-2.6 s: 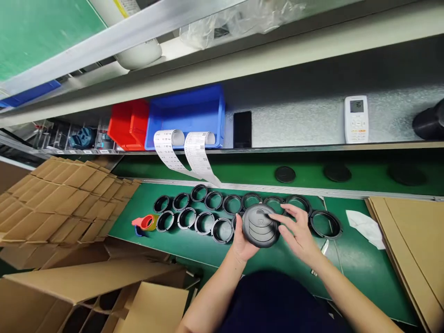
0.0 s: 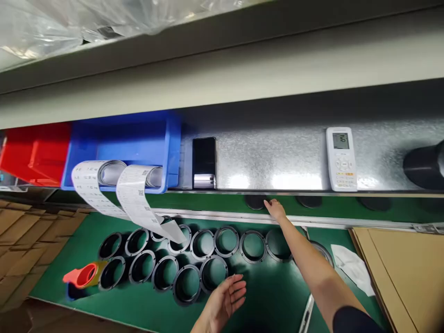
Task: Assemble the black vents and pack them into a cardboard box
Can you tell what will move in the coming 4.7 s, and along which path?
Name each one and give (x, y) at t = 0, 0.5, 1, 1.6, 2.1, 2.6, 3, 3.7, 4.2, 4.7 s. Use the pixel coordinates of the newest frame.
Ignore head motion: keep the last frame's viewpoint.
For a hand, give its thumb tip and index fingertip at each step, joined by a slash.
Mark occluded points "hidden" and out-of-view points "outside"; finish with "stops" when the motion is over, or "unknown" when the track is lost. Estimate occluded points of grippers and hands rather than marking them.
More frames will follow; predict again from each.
round black louvered vent cover: (256, 201) (235, 261) outside outside (242, 321) (279, 242) (284, 241) (287, 243) stops
round black louvered vent cover: (309, 200) (309, 200) (309, 200) (309, 200) (309, 200) (309, 200) (309, 200) (285, 208) (237, 320) outside
left hand: (233, 278)/(240, 278) (217, 268)/(233, 256) (218, 331)/(240, 310) outside/(241, 329) (223, 307)/(243, 296) (239, 277)/(250, 272) (234, 278)/(243, 278) (241, 269)/(246, 260) (206, 288)/(232, 272) outside/(237, 306)
right hand: (265, 202)/(268, 204) (247, 267)/(250, 274) (261, 328)/(246, 309) outside outside/(243, 332) (270, 257)/(277, 227) (273, 245)/(280, 224) (286, 209)/(291, 217) (268, 306)/(260, 295) outside

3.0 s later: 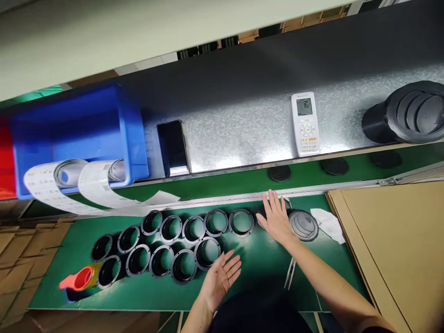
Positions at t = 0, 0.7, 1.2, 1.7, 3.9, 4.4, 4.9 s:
round black louvered vent cover: (279, 172) (265, 184) (222, 276) (227, 320) (246, 225) stops
round black louvered vent cover: (334, 166) (334, 166) (334, 166) (334, 166) hidden (223, 256) (219, 288)
left hand: (223, 253)/(233, 251) (227, 244)/(232, 236) (191, 266)/(216, 247) (179, 308)/(220, 274) (227, 248)/(229, 245) (196, 266)/(223, 251) outside/(211, 290)
right hand: (257, 218)/(262, 199) (266, 184)/(272, 191) (246, 268)/(242, 261) (233, 310)/(221, 302) (304, 168)/(309, 172) (244, 263)/(240, 256) (229, 305)/(214, 296)

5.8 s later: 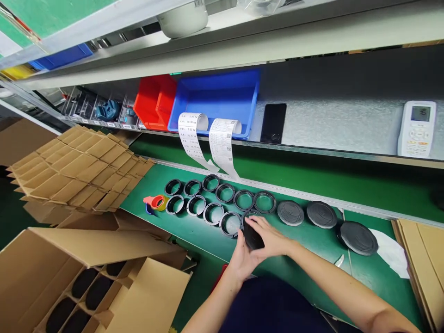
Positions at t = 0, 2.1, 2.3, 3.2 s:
round black louvered vent cover: (253, 235) hidden (270, 201) (270, 201)
round black louvered vent cover: (439, 197) (327, 175) (295, 195) (292, 261)
left hand: (239, 228)/(257, 226) (280, 192)/(277, 188) (251, 194)/(266, 195) (239, 220)/(274, 224)
right hand: (256, 251)/(247, 216) (301, 189)/(293, 197) (285, 214)/(271, 234) (287, 215)/(272, 223)

